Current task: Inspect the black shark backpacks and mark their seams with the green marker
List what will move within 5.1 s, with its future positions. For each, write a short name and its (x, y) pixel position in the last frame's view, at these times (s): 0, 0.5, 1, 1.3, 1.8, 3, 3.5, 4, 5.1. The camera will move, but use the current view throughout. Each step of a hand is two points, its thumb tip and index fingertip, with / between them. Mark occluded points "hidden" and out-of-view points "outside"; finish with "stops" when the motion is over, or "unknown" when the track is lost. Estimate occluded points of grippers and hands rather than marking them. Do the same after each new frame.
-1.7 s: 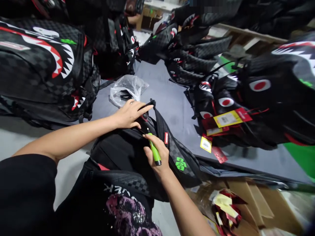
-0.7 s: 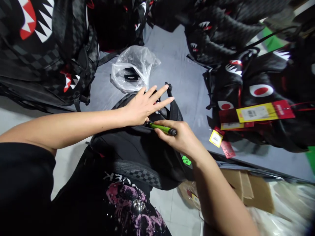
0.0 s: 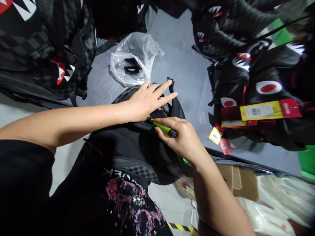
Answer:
green marker: (163, 128) (164, 128) (164, 127) (166, 126) (163, 126) (164, 126) (152, 129) (149, 125) (143, 127)
black checkered shark backpack: (140, 141) (142, 142) (141, 141) (142, 141) (141, 141) (141, 141) (143, 146) (148, 149) (145, 148)
left hand: (151, 114)/(180, 91) (151, 113)/(177, 93) (152, 114)/(179, 91) (153, 113)/(181, 90) (150, 112)/(178, 92) (149, 109)/(174, 93) (133, 118)/(170, 88) (124, 116)/(155, 82) (121, 107)/(141, 81)
right hand: (157, 127)/(152, 122) (158, 128)/(149, 120) (157, 126)/(151, 121) (157, 125)/(152, 120) (157, 126)/(152, 120) (156, 126)/(152, 120) (148, 127)/(143, 119) (143, 125)/(139, 117) (137, 127)/(132, 120)

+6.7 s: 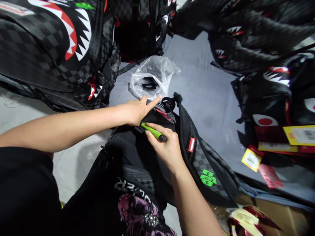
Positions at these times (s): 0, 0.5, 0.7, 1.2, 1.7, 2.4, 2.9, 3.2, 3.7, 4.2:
green marker: (154, 132) (155, 134) (156, 134) (155, 134) (153, 134) (161, 89) (152, 88) (159, 80) (195, 111) (165, 134)
black checkered shark backpack: (162, 161) (160, 160) (161, 159) (162, 160) (161, 159) (148, 157) (153, 139) (144, 141) (153, 155) (152, 158)
small black packet: (149, 84) (149, 84) (149, 84) (149, 84) (149, 84) (149, 84) (148, 85) (153, 79) (174, 108) hidden
left hand: (136, 123)/(160, 97) (137, 121)/(159, 99) (137, 121)/(160, 99) (137, 121)/(161, 98) (137, 121)/(160, 99) (137, 120)/(158, 101) (131, 122)/(158, 100) (133, 118)/(157, 98) (141, 121)/(158, 98) (137, 131)/(136, 107)
right hand: (148, 132)/(144, 126) (148, 133)/(144, 126) (148, 134)/(143, 126) (148, 134)/(143, 126) (149, 134)/(144, 126) (160, 93)/(154, 92) (149, 94)/(151, 90) (157, 83)/(156, 81) (177, 111)/(176, 111) (168, 136)/(159, 134)

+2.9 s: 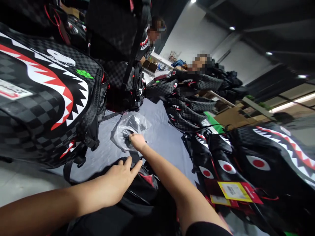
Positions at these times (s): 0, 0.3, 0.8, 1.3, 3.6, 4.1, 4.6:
green marker: (131, 137) (138, 134) (178, 195) (149, 210) hidden (157, 204) (248, 211)
black checkered shark backpack: (133, 206) (123, 212) outside outside hidden hidden (54, 46)
small black packet: (127, 134) (133, 132) (161, 188) hidden hidden hidden hidden
left hand: (112, 190)/(140, 161) (115, 184)/(140, 160) (123, 188)/(141, 161) (120, 212)/(121, 174) unknown
right hand: (128, 143)/(130, 138) (137, 136)/(136, 134) (164, 193)/(161, 188) (153, 214)/(143, 210) unknown

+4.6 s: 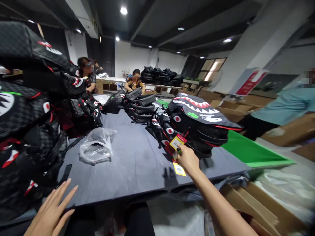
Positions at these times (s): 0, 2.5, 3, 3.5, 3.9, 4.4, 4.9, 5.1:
green marker: (179, 151) hidden (110, 190) (148, 186) (142, 189) (148, 183) (144, 178) (144, 178)
black checkered shark backpack: (202, 118) (118, 171) (115, 175) (113, 187) (105, 190) (101, 179) (101, 177) (102, 174)
left hand: (70, 203)/(76, 184) outside/(167, 208) (132, 223)/(132, 197) (143, 181)/(141, 173) (135, 169)/(127, 160) (127, 179)/(126, 168) (128, 179)/(125, 174) (129, 179)/(125, 173)

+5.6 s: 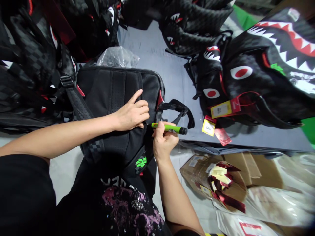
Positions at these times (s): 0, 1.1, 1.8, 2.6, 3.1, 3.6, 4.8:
green marker: (169, 128) (166, 128) (179, 148) (135, 164) (134, 150) (141, 140) (132, 134)
black checkered shark backpack: (118, 115) (119, 124) (121, 143) (118, 178) (125, 160) (128, 155) (122, 150)
left hand: (146, 124)/(143, 119) (146, 124)/(143, 117) (145, 127)/(141, 115) (117, 131)/(120, 108) (124, 123)/(131, 100) (122, 126)/(134, 99) (120, 120)/(131, 101)
right hand: (159, 121)/(156, 124) (160, 121)/(157, 123) (165, 139)/(174, 125) (130, 152)/(121, 151) (124, 149)/(123, 141) (132, 140)/(131, 131) (130, 135)/(117, 133)

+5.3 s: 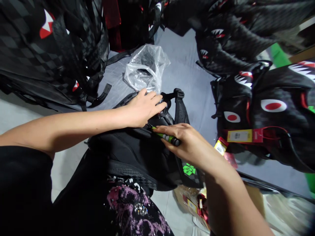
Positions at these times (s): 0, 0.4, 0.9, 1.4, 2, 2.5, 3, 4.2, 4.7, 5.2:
green marker: (166, 136) (163, 136) (163, 135) (160, 135) (164, 136) (150, 135) (150, 133) (140, 130) stops
black checkered shark backpack: (143, 147) (140, 148) (139, 149) (137, 148) (139, 150) (147, 158) (150, 158) (146, 155) (144, 154) (144, 154)
left hand: (147, 119)/(164, 104) (148, 117)/(164, 104) (147, 118)/(164, 103) (147, 117)/(163, 103) (146, 121)/(164, 104) (127, 124)/(157, 88) (128, 117)/(156, 93) (123, 113)/(149, 89) (124, 114)/(147, 92) (124, 114)/(147, 91)
right hand: (160, 137)/(148, 131) (158, 137)/(149, 130) (157, 137)/(150, 128) (156, 136)/(148, 128) (156, 136)/(151, 128) (147, 137)/(140, 129) (146, 136)/(141, 126) (136, 130)/(130, 122) (136, 130)/(133, 123) (135, 129)/(133, 123)

